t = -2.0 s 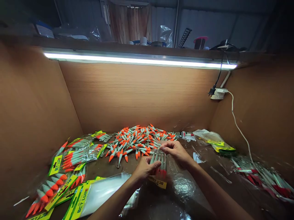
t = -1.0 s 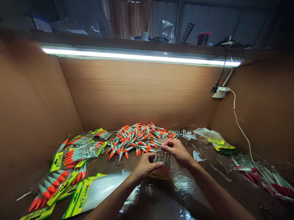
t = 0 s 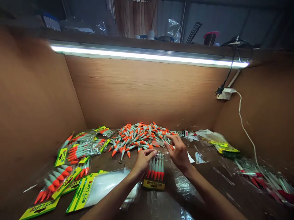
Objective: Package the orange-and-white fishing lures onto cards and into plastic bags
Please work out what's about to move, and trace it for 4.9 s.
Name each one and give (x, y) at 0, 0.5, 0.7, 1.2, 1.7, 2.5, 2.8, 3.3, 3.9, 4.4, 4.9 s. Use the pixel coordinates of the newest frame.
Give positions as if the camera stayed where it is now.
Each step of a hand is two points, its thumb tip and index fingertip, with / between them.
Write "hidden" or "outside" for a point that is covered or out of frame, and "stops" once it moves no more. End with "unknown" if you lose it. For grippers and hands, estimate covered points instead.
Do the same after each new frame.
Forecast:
clear lure bag with yellow header: (156, 170) (153, 183) (151, 187) (162, 169) (168, 187) (175, 207) (177, 211) (177, 212) (177, 214) outside (87, 132)
white card sleeve with blue lettering: (189, 158) (189, 158) (189, 158) (189, 158) (189, 158) (189, 158) (189, 158) (189, 158) (189, 158) (183, 151) (181, 178)
left hand: (158, 152)/(159, 153) (158, 158)/(162, 160) (159, 160)/(162, 163) (154, 146)/(158, 145) (166, 159)/(168, 159) (168, 180)/(168, 172) (171, 196)/(167, 167) (170, 200)/(171, 177) (170, 212)/(172, 183) (182, 214)/(178, 195) (89, 134)/(76, 126)
right hand: (165, 145)/(163, 142) (160, 154)/(156, 152) (162, 154)/(159, 156) (196, 129)/(193, 135) (171, 166)/(168, 166) (175, 176)/(171, 175) (175, 175)/(168, 173) (176, 180)/(171, 179) (197, 207)/(183, 198) (193, 161)/(186, 155) (190, 166)/(185, 167)

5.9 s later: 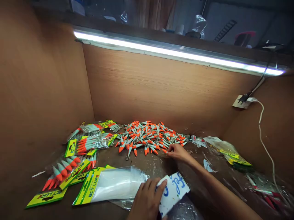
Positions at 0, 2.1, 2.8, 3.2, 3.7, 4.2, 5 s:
white card sleeve with blue lettering: (173, 192) (154, 176) (151, 173) (148, 175) (149, 181) (146, 169) (152, 184)
orange-and-white fishing lure: (164, 155) (157, 184) (158, 179) (155, 180) (155, 188) (151, 174) (157, 192)
orange-and-white fishing lure: hidden hidden (159, 168) (158, 174) (156, 182) (150, 169) (157, 187)
orange-and-white fishing lure: hidden hidden hidden hidden hidden (162, 145) (156, 180)
left hand: (160, 207)/(166, 182) (134, 193)/(150, 167) (138, 187)/(149, 161) (136, 190)/(148, 162) (138, 196)/(150, 168) (133, 184)/(143, 158) (138, 200)/(151, 171)
right hand: (168, 152)/(169, 153) (154, 130)/(155, 132) (163, 169)/(163, 171) unknown

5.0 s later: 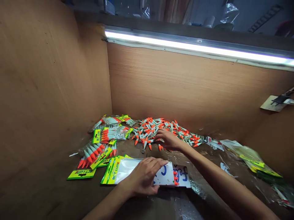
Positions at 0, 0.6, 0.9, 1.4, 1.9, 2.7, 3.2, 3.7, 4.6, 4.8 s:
white card sleeve with blue lettering: (171, 175) (171, 176) (169, 170) (167, 171) (167, 173) (172, 174) (175, 174) (175, 180) (176, 182) (179, 186)
orange-and-white fishing lure: (175, 183) (175, 184) (173, 178) (176, 180) (172, 181) (176, 183) (178, 184) (179, 190) (181, 192) (185, 196)
orange-and-white fishing lure: (175, 179) (175, 180) (173, 173) (175, 175) (172, 176) (176, 178) (178, 178) (179, 184) (181, 186) (185, 191)
orange-and-white fishing lure: (175, 173) (174, 174) (172, 168) (175, 170) (171, 171) (175, 174) (177, 174) (178, 179) (181, 181) (184, 185)
orange-and-white fishing lure: hidden hidden (184, 159) (173, 164) (170, 167) (175, 169) (177, 168) (178, 174) (180, 176) (184, 180)
orange-and-white fishing lure: hidden hidden hidden hidden hidden hidden hidden hidden (192, 160) (190, 176)
left hand: (157, 188)/(169, 164) (157, 189)/(169, 164) (155, 182)/(166, 159) (156, 183)/(168, 160) (155, 185)/(166, 159) (157, 186)/(167, 159) (157, 186)/(168, 160) (158, 192)/(170, 163) (159, 192)/(172, 166) (161, 194)/(175, 168)
right hand: (158, 142)/(155, 143) (168, 136)/(165, 133) (190, 159)/(189, 160) (174, 163)/(175, 164) (168, 145)/(166, 147) (166, 127)/(165, 130) (183, 126)/(182, 127) (175, 133)/(174, 135) (203, 164)/(201, 165) (198, 178)/(197, 180)

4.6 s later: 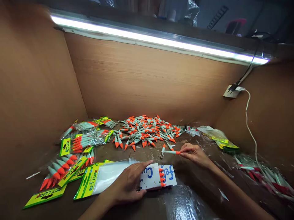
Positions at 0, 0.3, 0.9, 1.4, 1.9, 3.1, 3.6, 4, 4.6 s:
white card sleeve with blue lettering: (158, 177) (160, 179) (161, 183) (167, 182) (183, 180) (192, 218) (179, 207) (177, 206) (174, 204)
clear lure bag with yellow header: hidden hidden (110, 177) (122, 179) (127, 178) (150, 183) (148, 182) (148, 182) (147, 180)
orange-and-white fishing lure: (162, 185) (166, 188) (168, 191) hidden hidden hidden hidden hidden hidden
orange-and-white fishing lure: (162, 180) (165, 183) (167, 186) hidden hidden hidden hidden hidden hidden
orange-and-white fishing lure: (161, 175) (165, 178) (166, 181) hidden hidden hidden hidden hidden hidden
orange-and-white fishing lure: (160, 170) (164, 173) (166, 176) hidden hidden hidden hidden hidden hidden
orange-and-white fishing lure: (172, 152) (170, 167) (164, 171) hidden hidden hidden hidden hidden hidden
left hand: (141, 191)/(152, 162) (144, 193)/(155, 164) (149, 203)/(157, 176) (125, 162)/(125, 163) (135, 156)/(141, 154) (159, 201)/(162, 181) outside/(166, 198) (164, 202)/(163, 207) (159, 193)/(157, 203)
right hand: (181, 153)/(180, 155) (177, 167)/(177, 170) (168, 172)/(163, 168) (183, 204)/(160, 194) (188, 195)/(186, 173) outside/(193, 209) outside/(182, 199) outside/(182, 191) outside/(178, 188)

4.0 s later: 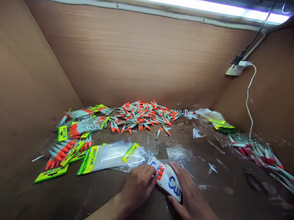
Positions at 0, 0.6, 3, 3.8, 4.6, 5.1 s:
white card sleeve with blue lettering: (167, 178) (164, 176) (131, 119) (123, 114) (160, 135) (184, 140)
clear lure bag with yellow header: (139, 160) (137, 159) (131, 125) (126, 124) (155, 184) (154, 179)
left hand: (154, 175)/(154, 179) (150, 168)/(148, 176) (143, 137)/(141, 127) (131, 131)/(128, 110) (145, 134)/(164, 139) (144, 130)/(158, 132)
right hand: (176, 194)/(171, 166) (173, 192)/(168, 164) (182, 170)/(182, 152) (181, 173)/(178, 156) (167, 126)/(166, 116) (167, 139)/(165, 133)

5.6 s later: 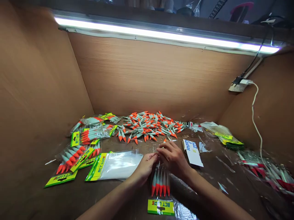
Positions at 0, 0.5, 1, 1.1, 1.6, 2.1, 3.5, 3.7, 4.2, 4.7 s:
white card sleeve with blue lettering: (193, 153) (193, 153) (193, 153) (193, 153) (193, 153) (193, 153) (193, 153) (193, 153) (190, 153) (163, 171)
clear lure bag with yellow header: (161, 186) (163, 183) (165, 177) (165, 178) (164, 181) (163, 191) (167, 202) (149, 167) (90, 110) (90, 110)
left hand: (162, 155)/(165, 157) (160, 156)/(165, 155) (157, 152)/(163, 150) (158, 152)/(164, 150) (161, 159)/(162, 163) (163, 172)/(165, 161) (165, 193)/(164, 179) (147, 160)/(144, 152) (142, 152)/(142, 135) (155, 181)/(159, 157)
right hand: (161, 152)/(157, 150) (173, 139)/(171, 142) (204, 141)/(199, 138) (181, 157)/(175, 149) (167, 160)/(167, 160) (169, 167)/(169, 169) (191, 166)/(188, 151) (193, 163)/(198, 148) (197, 157)/(189, 160) (173, 142)/(173, 143)

